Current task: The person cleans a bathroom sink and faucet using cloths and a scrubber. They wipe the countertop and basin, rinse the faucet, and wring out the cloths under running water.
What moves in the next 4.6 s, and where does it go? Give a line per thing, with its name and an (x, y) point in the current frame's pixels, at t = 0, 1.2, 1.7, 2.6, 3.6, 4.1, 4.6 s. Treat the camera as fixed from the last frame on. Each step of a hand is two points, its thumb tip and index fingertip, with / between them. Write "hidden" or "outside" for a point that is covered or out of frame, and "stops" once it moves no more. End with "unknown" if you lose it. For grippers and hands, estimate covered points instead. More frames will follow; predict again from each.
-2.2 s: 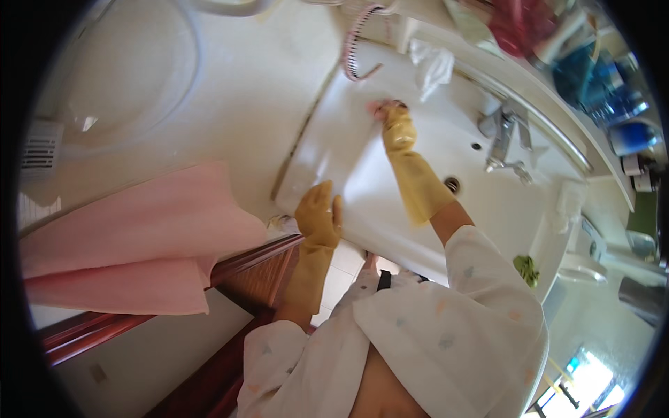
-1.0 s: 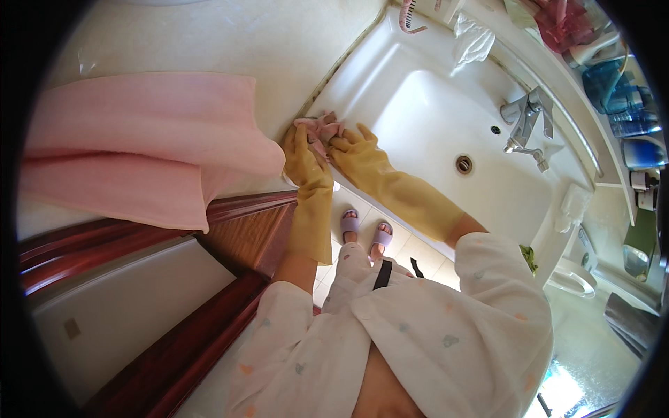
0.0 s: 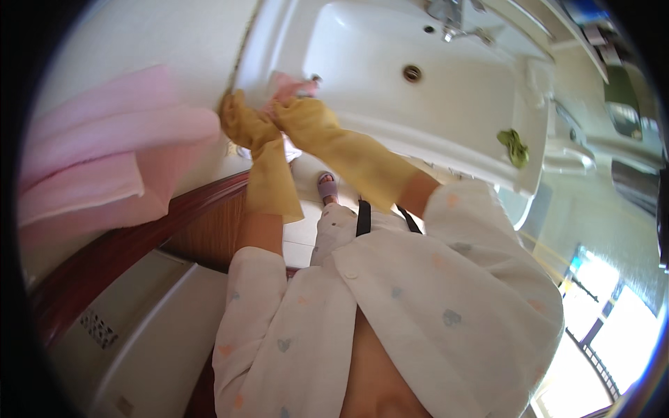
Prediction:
pink cloth: (290, 90) (505, 159) (504, 152) (467, 27) (461, 39) (444, 16) (433, 8)
green cloth: (513, 147) (511, 137) (508, 72) (353, 123) (340, 119) (341, 113) (339, 119)
crumpled white wipe: (538, 82) (538, 82) (526, 69) (367, 75) (342, 75) (346, 67) (347, 72)
left hand: (247, 99)/(235, 92) (504, 132)/(512, 134) (512, 79)/(504, 61) (342, 102)/(324, 103) (326, 99)/(319, 95) (331, 97)/(320, 98) (325, 99)/(316, 102)
right hand: (295, 124)/(291, 120) (491, 176)/(499, 162) (489, 168)/(500, 153) (451, 29)/(452, 15) (458, 53)/(456, 42) (453, 9)/(443, 12) (424, 8)/(421, 7)

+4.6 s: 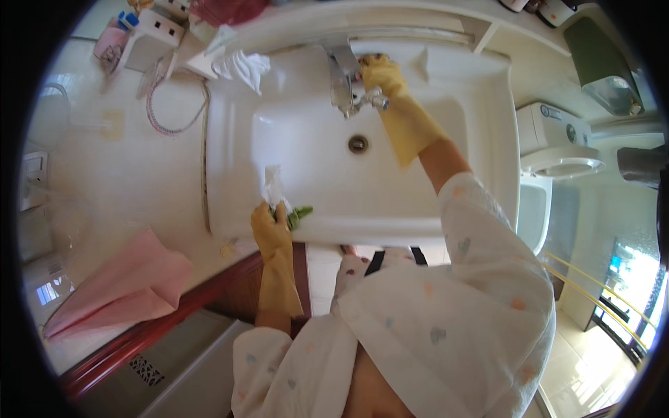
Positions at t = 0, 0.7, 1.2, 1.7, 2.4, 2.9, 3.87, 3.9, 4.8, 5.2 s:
pink cloth: (368, 61) (326, 96) (478, 126) (373, 56) (410, 133) (390, 120) (282, 175) (279, 177) (408, 191) (429, 133)
green cloth: (296, 216) (297, 218) (310, 190) (286, 193) hidden hidden hidden hidden hidden hidden
crumpled white wipe: (274, 188) (274, 188) (282, 161) (274, 182) (269, 188) (280, 178) (265, 186) (265, 185) (271, 189) (271, 186)
left hand: (279, 203)/(274, 205) (280, 205)/(276, 206) (287, 171)/(293, 171) (279, 197)/(276, 202) (277, 196)/(275, 196) (293, 186)/(291, 187) (284, 203)/(281, 203) (285, 204)/(281, 203) (280, 202)/(277, 206) (283, 198)/(282, 200)
right hand: (357, 66)/(357, 64) (332, 95)/(325, 89) (496, 125)/(495, 119) (374, 66)/(367, 64) (402, 161)/(402, 153) (375, 135)/(377, 133) (314, 191)/(297, 184) (313, 196)/(297, 190) (398, 191)/(401, 194) (419, 138)/(421, 129)

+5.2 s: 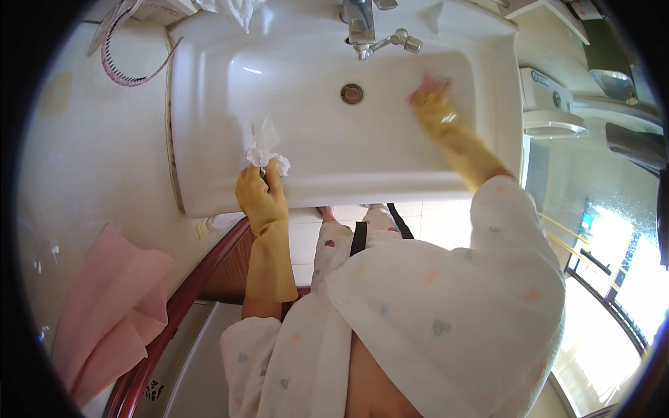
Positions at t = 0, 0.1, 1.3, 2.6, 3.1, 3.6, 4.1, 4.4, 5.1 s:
pink cloth: (429, 87) (387, 137) (208, 143) (419, 36) (490, 136) (299, 181) (396, 172) (449, 72) (403, 91)
green cloth: hidden hidden (232, 187) (237, 183) (232, 178) (239, 172) (236, 176) (235, 175) (239, 179)
crumpled white wipe: (266, 147) (261, 159) (189, 176) (204, 168) (197, 162) (204, 153) (202, 158) stops
left hand: (273, 163)/(270, 166) (267, 169)/(263, 170) (202, 185)/(200, 184) (210, 178)/(206, 181) (207, 174)/(203, 185) (213, 169)/(207, 175) stops
right hand: (418, 92)/(420, 83) (388, 117)/(387, 108) (223, 159)/(211, 158) (419, 38)/(427, 19) (496, 154)/(492, 143) (303, 196)/(301, 185) (401, 172)/(401, 152) (443, 95)/(440, 74) (410, 103)/(396, 85)

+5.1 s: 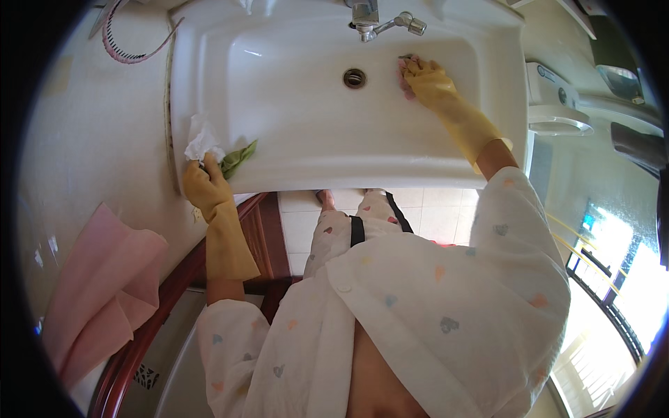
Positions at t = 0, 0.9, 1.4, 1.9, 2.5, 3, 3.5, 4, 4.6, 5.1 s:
pink cloth: (408, 75) (342, 98) (345, 108) (334, 92) (363, 95) (393, 114) (397, 114) stops
green cloth: (236, 159) (237, 159) (233, 164) (238, 158) (234, 165) (235, 161) (234, 158) (330, 126) (391, 92) (430, 65)
crumpled white wipe: (202, 139) (202, 139) (198, 146) (202, 136) (198, 146) (200, 141) (198, 139) (329, 80) (410, 66) (502, 43)
chrome faucet with swivel spout: (367, 16) (367, 16) (367, 16) (367, 16) (367, 16) (367, 16) (367, 16) (365, 2) (353, 3) (353, 3)
left hand: (210, 152)/(205, 159) (210, 153)/(204, 161) (207, 160)/(203, 165) (210, 151)/(206, 156) (207, 159)/(203, 163) (207, 156)/(203, 157) (207, 151)/(205, 158) (319, 93)/(324, 90) (390, 56)/(392, 58) (420, 51)/(421, 51)
right hand: (414, 88)/(400, 70) (341, 96)/(338, 91) (340, 119)/(332, 106) (340, 104)/(332, 93) (363, 110)/(353, 99) (384, 100)/(389, 93) (350, 78)/(350, 80) outside (407, 52)/(400, 44) (489, 51)/(496, 42)

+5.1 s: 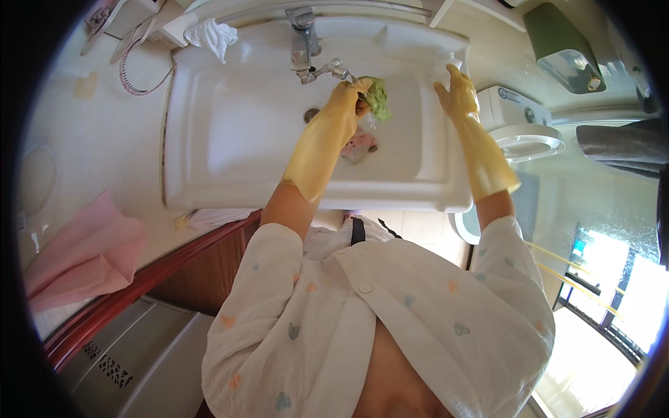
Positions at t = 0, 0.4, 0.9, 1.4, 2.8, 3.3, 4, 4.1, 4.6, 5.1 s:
pink cloth: (360, 145) (360, 145) (360, 145) (357, 117) (348, 83) (322, 95) (337, 131) (330, 136) (319, 70) (316, 72)
green cloth: (374, 97) (360, 106) (333, 111) (241, 165) (186, 166) stops
crumpled white wipe: (450, 69) (427, 79) stops
left hand: (370, 85)/(372, 87) (352, 105)/(350, 95) (330, 110)/(326, 101) (230, 155)/(221, 158) (341, 72)/(345, 69) (328, 110)/(327, 107) (298, 39)/(310, 3) (301, 37)/(315, 7) (323, 94)/(319, 78) (313, 89)/(314, 78)
right hand: (440, 80)/(448, 70) (373, 98)/(374, 105) (355, 102)/(356, 101) (359, 123)/(351, 113) (346, 78)/(357, 81) (325, 87)/(330, 75) (342, 111)/(336, 115) (334, 117)/(329, 124) (318, 73)/(326, 66) (313, 79)/(316, 56)

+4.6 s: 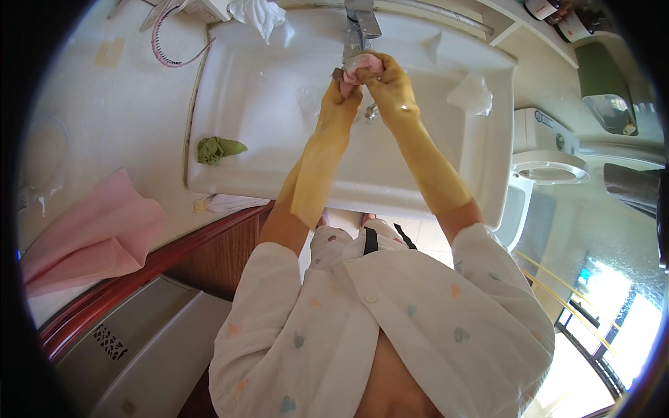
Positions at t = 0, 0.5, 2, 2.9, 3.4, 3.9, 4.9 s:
pink cloth: (361, 69) (357, 70) (470, 149) (470, 149) hidden hidden hidden
left hand: (361, 93)/(358, 76) (351, 87)/(353, 75) (270, 113)/(269, 103) (544, 285)/(544, 282) (568, 305)/(568, 303) (581, 271)/(580, 268) (559, 257)/(556, 256)
right hand: (360, 72)/(368, 65) (352, 76)/(357, 53) (345, 141)/(344, 138) (530, 338)/(530, 334) (531, 362)/(532, 360) (577, 328)/(577, 327) (593, 255)/(593, 254)

